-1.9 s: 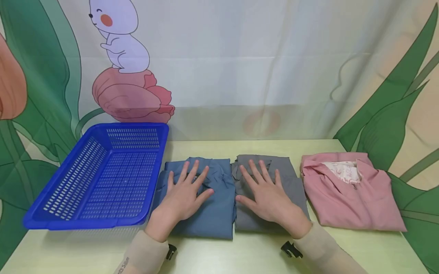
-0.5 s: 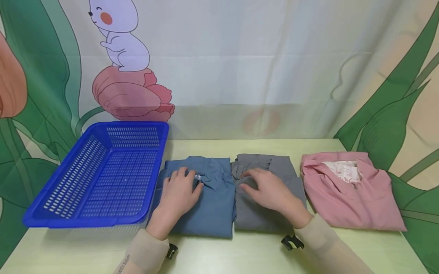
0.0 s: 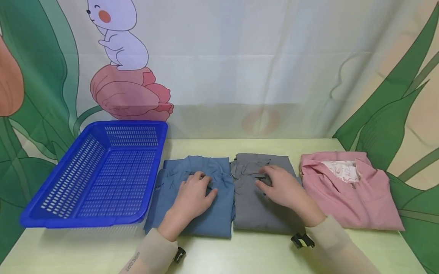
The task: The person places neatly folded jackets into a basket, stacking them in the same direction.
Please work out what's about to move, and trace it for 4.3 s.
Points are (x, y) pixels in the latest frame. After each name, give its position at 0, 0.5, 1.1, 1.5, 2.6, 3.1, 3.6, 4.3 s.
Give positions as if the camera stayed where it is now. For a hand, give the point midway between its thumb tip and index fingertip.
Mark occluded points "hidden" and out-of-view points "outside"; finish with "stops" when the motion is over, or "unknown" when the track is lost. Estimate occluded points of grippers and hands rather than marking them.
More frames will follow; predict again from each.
left hand: (211, 179) (226, 185) (239, 187) (240, 187) (236, 181) (235, 178) (235, 172) (235, 170)
right hand: (249, 172) (267, 174) (282, 173) (287, 176) (283, 175) (278, 189) (276, 183) (278, 181)

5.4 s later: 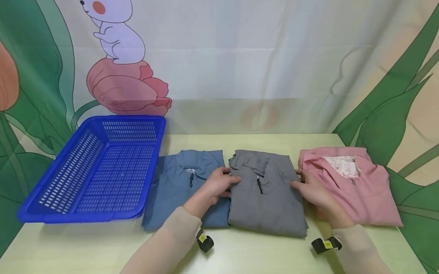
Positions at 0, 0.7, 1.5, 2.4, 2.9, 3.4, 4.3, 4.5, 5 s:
folded gray jacket: (266, 191) (269, 194) (269, 194) (266, 190) (262, 185) (257, 185) (243, 181) (239, 181) (227, 177)
left hand: (230, 168) (236, 172) (239, 174) (235, 168) (231, 166) (226, 165) (212, 163) (209, 161) (199, 157)
right hand: (279, 172) (281, 171) (279, 171) (277, 166) (274, 161) (270, 160) (257, 157) (255, 156) (245, 152)

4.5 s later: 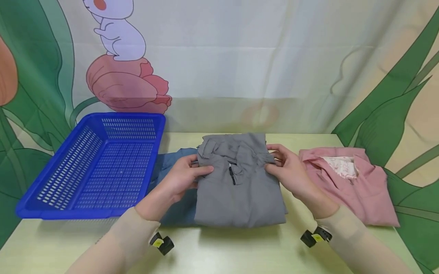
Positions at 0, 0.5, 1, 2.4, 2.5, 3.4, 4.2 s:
folded gray jacket: (238, 180) (226, 176) (212, 175) (181, 165) (179, 164) (151, 156) (124, 159)
left hand: (209, 160) (199, 155) (187, 154) (160, 143) (159, 142) (136, 136) (111, 140)
right hand: (254, 155) (245, 151) (233, 150) (209, 139) (208, 138) (185, 132) (163, 135)

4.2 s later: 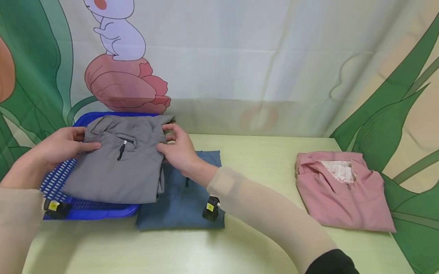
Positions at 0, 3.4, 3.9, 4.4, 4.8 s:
folded gray jacket: (121, 159) (97, 172) stops
left hand: (109, 139) (113, 153) (131, 151) (143, 154) (148, 153)
right hand: (161, 136) (188, 160) (190, 170) (197, 174) (198, 176)

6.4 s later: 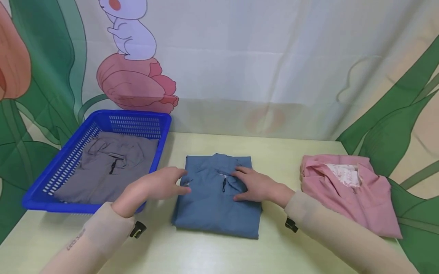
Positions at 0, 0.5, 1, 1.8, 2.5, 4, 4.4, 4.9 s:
folded blue jacket: (219, 195) (225, 194) (226, 193) (226, 193) (226, 194) (225, 198) (227, 199) (232, 199)
left hand: (189, 176) (196, 180) (193, 176) (194, 173) (191, 173) (194, 179) (196, 178) (199, 180)
right hand: (226, 180) (232, 179) (246, 168) (254, 175) (251, 187) (247, 180) (247, 179) (251, 176)

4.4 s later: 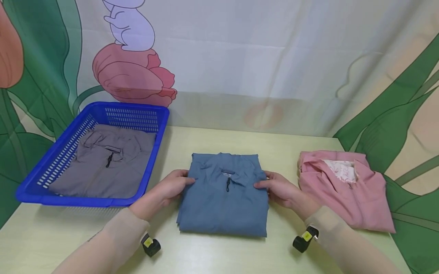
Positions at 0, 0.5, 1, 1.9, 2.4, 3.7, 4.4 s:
folded blue jacket: (224, 194) (229, 194) (230, 189) (205, 174) (184, 163) (133, 144) (121, 143)
left hand: (194, 173) (197, 175) (197, 170) (172, 152) (156, 142) (113, 120) (104, 121)
right hand: (245, 174) (249, 171) (250, 167) (230, 151) (214, 143) (173, 129) (161, 126)

